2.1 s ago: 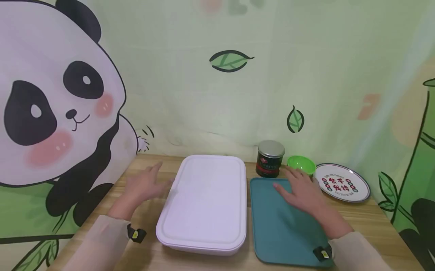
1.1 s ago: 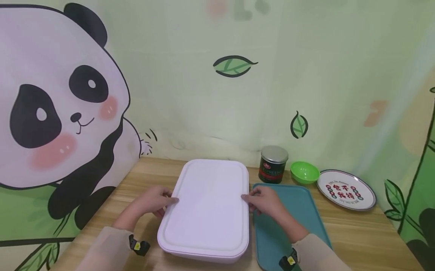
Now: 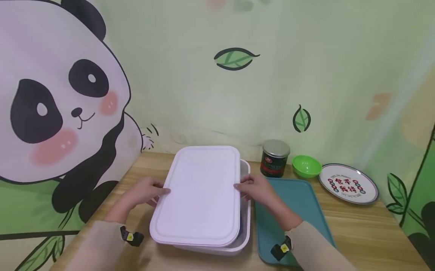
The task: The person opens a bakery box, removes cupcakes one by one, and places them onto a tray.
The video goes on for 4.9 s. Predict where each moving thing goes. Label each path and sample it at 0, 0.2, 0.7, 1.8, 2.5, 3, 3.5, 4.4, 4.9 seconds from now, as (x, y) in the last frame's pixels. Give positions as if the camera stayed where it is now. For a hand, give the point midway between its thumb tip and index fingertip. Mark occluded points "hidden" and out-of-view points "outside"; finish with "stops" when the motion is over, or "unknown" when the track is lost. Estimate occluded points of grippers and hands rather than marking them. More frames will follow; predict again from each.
white box lid: (200, 193) (195, 190) (169, 183) (128, 186) (136, 193) (135, 192) (140, 195) stops
left hand: (171, 186) (164, 184) (141, 177) (98, 182) unknown
right hand: (233, 181) (227, 178) (205, 172) (161, 185) (171, 186) (168, 178) (170, 180) (169, 178) (181, 166)

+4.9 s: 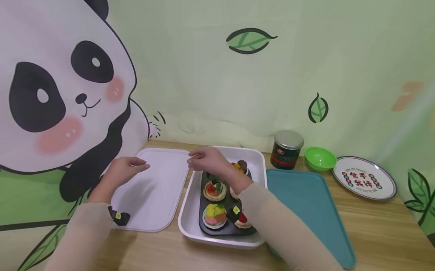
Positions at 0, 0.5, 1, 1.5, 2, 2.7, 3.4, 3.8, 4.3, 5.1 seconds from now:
chocolate cupcake with yellow fruit: (239, 166) (239, 166) (239, 166) (236, 168) (235, 168) (234, 168) (238, 161) (241, 159) (269, 153) (310, 171)
left hand: (151, 163) (191, 169) (193, 176) stops
right hand: (189, 158) (239, 155) (244, 165) (241, 168) (241, 169) (240, 168) (242, 161) (245, 160) (270, 157) (307, 175)

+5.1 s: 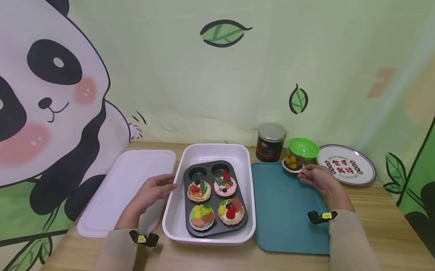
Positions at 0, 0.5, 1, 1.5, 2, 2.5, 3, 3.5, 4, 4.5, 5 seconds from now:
right hand: (291, 167) (292, 168) (297, 166) (296, 166) (296, 166) (299, 163) (259, 152) (208, 177) (201, 184) stops

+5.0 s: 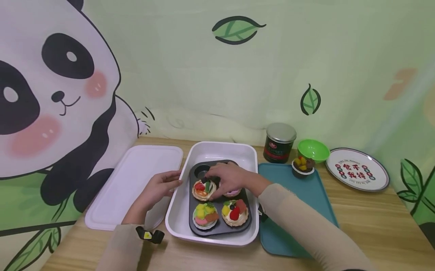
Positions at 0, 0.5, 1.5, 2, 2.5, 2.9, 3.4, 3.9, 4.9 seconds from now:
cream cupcake with red fruit and green leaves: (204, 189) (204, 189) (204, 178) (216, 169) (256, 152) (275, 155) (274, 163) stops
right hand: (206, 184) (206, 184) (208, 175) (218, 168) (253, 154) (271, 157) (271, 163) (270, 163) (269, 153)

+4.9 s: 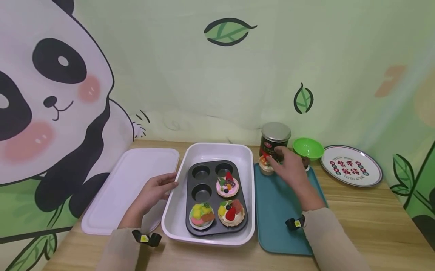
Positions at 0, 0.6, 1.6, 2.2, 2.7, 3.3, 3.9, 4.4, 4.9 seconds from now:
pink frosted cupcake with berries: (228, 186) (228, 186) (227, 187) (227, 186) (226, 186) (226, 186) (226, 177) (245, 169) (270, 174)
right hand: (264, 152) (224, 175) (226, 182) (225, 182) (225, 183) (225, 184) (225, 177) (242, 170) (265, 171)

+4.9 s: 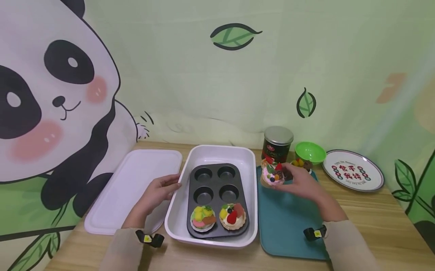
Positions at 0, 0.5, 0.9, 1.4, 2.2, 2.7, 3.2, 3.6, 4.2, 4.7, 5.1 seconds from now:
pink frosted cupcake with berries: (273, 176) (273, 184) stops
right hand: (267, 174) (268, 180) (269, 181) (269, 181) (268, 181) (271, 171) (231, 200) (228, 210) stops

